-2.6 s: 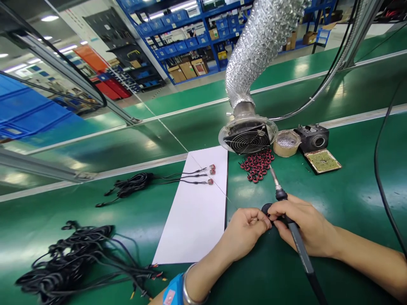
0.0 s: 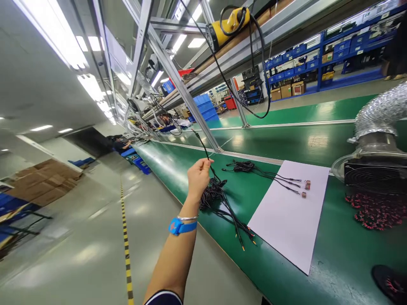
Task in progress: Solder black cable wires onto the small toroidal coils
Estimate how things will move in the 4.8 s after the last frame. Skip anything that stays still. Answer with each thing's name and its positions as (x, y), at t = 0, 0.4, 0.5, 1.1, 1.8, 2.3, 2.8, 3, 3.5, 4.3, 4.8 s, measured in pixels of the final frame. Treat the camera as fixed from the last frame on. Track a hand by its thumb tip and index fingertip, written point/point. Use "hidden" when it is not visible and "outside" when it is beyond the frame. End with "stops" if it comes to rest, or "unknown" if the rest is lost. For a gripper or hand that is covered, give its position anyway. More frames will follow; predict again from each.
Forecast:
bundled black cable: (214, 176) (256, 214) (259, 218) (272, 228) (266, 225) (267, 226) (270, 226) (269, 227) (266, 226) (266, 227) (270, 226)
thin silver solder wire: hidden (330, 104) (332, 115) (314, 136) (322, 126) (302, 130) (310, 131) (310, 133) (311, 131) (298, 143) (301, 142)
left hand: (210, 163)/(216, 164) (290, 231)/(293, 236) (298, 241)/(301, 246) (394, 279)/(386, 294) (386, 287)/(383, 299) (392, 281)/(377, 292) (406, 282)/(377, 288) outside/(381, 295) (393, 284)/(378, 290) (383, 290)/(380, 300) (379, 278)/(371, 284)

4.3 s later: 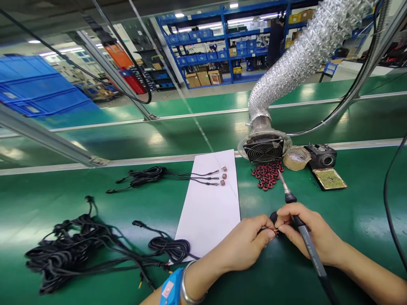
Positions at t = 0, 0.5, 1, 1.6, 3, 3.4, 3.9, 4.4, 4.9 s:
soldering iron: (301, 227) (302, 233) (338, 234) (335, 236) (313, 233) (299, 241) (297, 246) (348, 265) (346, 267)
bundled black cable: (173, 248) (176, 245) (176, 246) (177, 244) (181, 244) (184, 242) (184, 242) (181, 246) (182, 245)
thin silver solder wire: (201, 131) (204, 131) (203, 134) (203, 136) (204, 138) (206, 137) (202, 139) stops
left hand: (273, 232)/(273, 240) (271, 225)/(268, 232) (267, 220)/(269, 228) (267, 221)/(268, 228) (272, 222)/(269, 234) (273, 224)/(270, 240) (277, 227)/(274, 245) (272, 226)/(271, 239) (271, 226)/(271, 239)
right hand: (284, 224)/(279, 217) (284, 223)/(276, 222) (317, 230)/(304, 220) (313, 232)/(303, 226) (294, 222)/(284, 212) (283, 227)/(272, 221) (284, 232)/(269, 224) (326, 256)/(309, 234) (324, 263)/(309, 246)

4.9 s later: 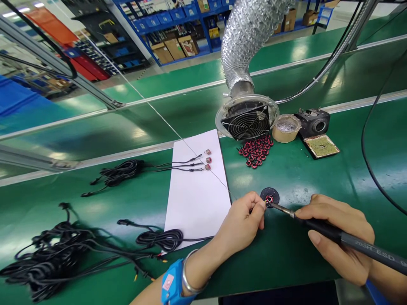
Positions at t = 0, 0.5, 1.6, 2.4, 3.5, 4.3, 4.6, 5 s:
soldering iron: (337, 236) (335, 237) (291, 201) (292, 208) (341, 212) (340, 214) (341, 214) (345, 211)
bundled black cable: (164, 239) (165, 239) (166, 238) (168, 236) (175, 238) stops
thin silver solder wire: (164, 119) (165, 121) (174, 114) (173, 116) (163, 118) (164, 121) (165, 123) (163, 120)
left hand: (262, 203)/(262, 215) (263, 203)/(263, 216) (265, 196)/(265, 211) stops
right hand: (314, 233)/(299, 220) (315, 235)/(298, 222) (276, 195)/(267, 197) (278, 204)/(266, 200) (315, 207)/(304, 202) (318, 210)/(306, 206) (320, 211)/(306, 205) (321, 206)/(310, 199)

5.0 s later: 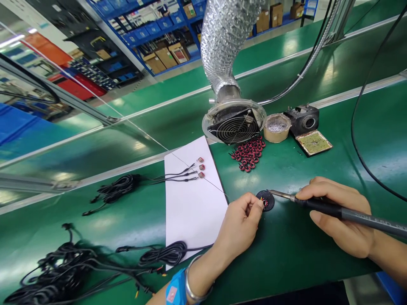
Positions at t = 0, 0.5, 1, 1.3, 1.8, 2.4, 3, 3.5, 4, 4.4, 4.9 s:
soldering iron: (336, 212) (341, 199) (303, 167) (285, 203) (295, 191) (293, 195) (296, 199) (298, 202) stops
bundled black cable: (167, 254) (163, 258) (163, 258) (163, 259) (157, 262) stops
small red toroidal coil: (265, 202) (265, 202) (265, 202) (265, 203) (276, 201) (275, 209) (282, 202) (283, 205) stops
thin silver solder wire: (146, 135) (136, 124) (128, 111) (128, 112) (131, 103) (128, 108) (137, 106) (144, 111) (141, 112) (145, 113) (141, 109)
left hand: (262, 202)/(259, 215) (263, 210)/(261, 220) (262, 219)/(262, 204) (260, 223)/(263, 202) (258, 212)/(262, 214) (257, 212)/(262, 214) (264, 219)/(270, 220) (262, 219)/(268, 218) (264, 221)/(270, 220) stops
right hand: (313, 207)/(300, 202) (312, 191)/(303, 182) (289, 166)/(278, 161) (271, 205)/(261, 199) (276, 205)/(274, 188) (274, 216)/(272, 194) (274, 210)/(274, 200) (277, 213)/(269, 202) (273, 213)/(264, 197) (273, 213)/(262, 198) (270, 215)/(263, 197)

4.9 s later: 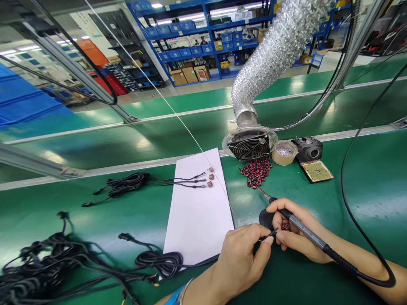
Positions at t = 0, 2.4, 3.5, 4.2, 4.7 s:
soldering iron: (299, 225) (268, 202) (233, 200) (295, 218) (292, 225)
bundled black cable: (162, 263) (121, 235) (127, 191) (122, 198) (122, 198)
small red toroidal coil: (285, 225) (252, 200) (209, 189) stops
small red toroidal coil: hidden hidden hidden (248, 183) (265, 217)
thin silver solder wire: (182, 122) (133, 151) (140, 134) (196, 116) (191, 115)
left hand: (266, 239)/(272, 240) (104, 239)/(117, 227) (129, 201)/(135, 201) (250, 186)/(247, 179) (268, 222)/(264, 216)
right hand: (274, 234)/(269, 214) (249, 208)/(245, 199) (224, 195)/(214, 194) (281, 212)/(276, 213) (285, 219)/(274, 216)

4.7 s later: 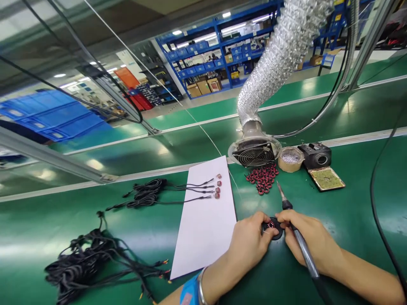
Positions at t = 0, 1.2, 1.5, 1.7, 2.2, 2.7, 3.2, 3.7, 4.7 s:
soldering iron: (298, 236) (295, 235) (295, 233) (297, 232) (298, 234) (291, 236) (291, 229) (289, 239) (295, 237)
thin silver solder wire: (201, 127) (196, 138) (202, 136) (201, 137) (193, 136) (196, 137) (195, 137) (196, 138) (211, 133)
left hand: (274, 231)/(270, 225) (274, 238)/(269, 233) (272, 236)/(280, 233) (268, 233)/(268, 231) (267, 235)/(271, 241) (268, 233)/(267, 241) (276, 221)/(264, 234) (267, 227)/(267, 237) (259, 226)/(266, 227)
right hand: (291, 229)/(279, 225) (287, 231)/(276, 228) (286, 230)/(277, 227) (286, 228)/(279, 226) (283, 226)/(277, 227) (281, 229)/(268, 226) (290, 232)/(270, 221) (277, 230)/(264, 227) (283, 227)/(269, 223)

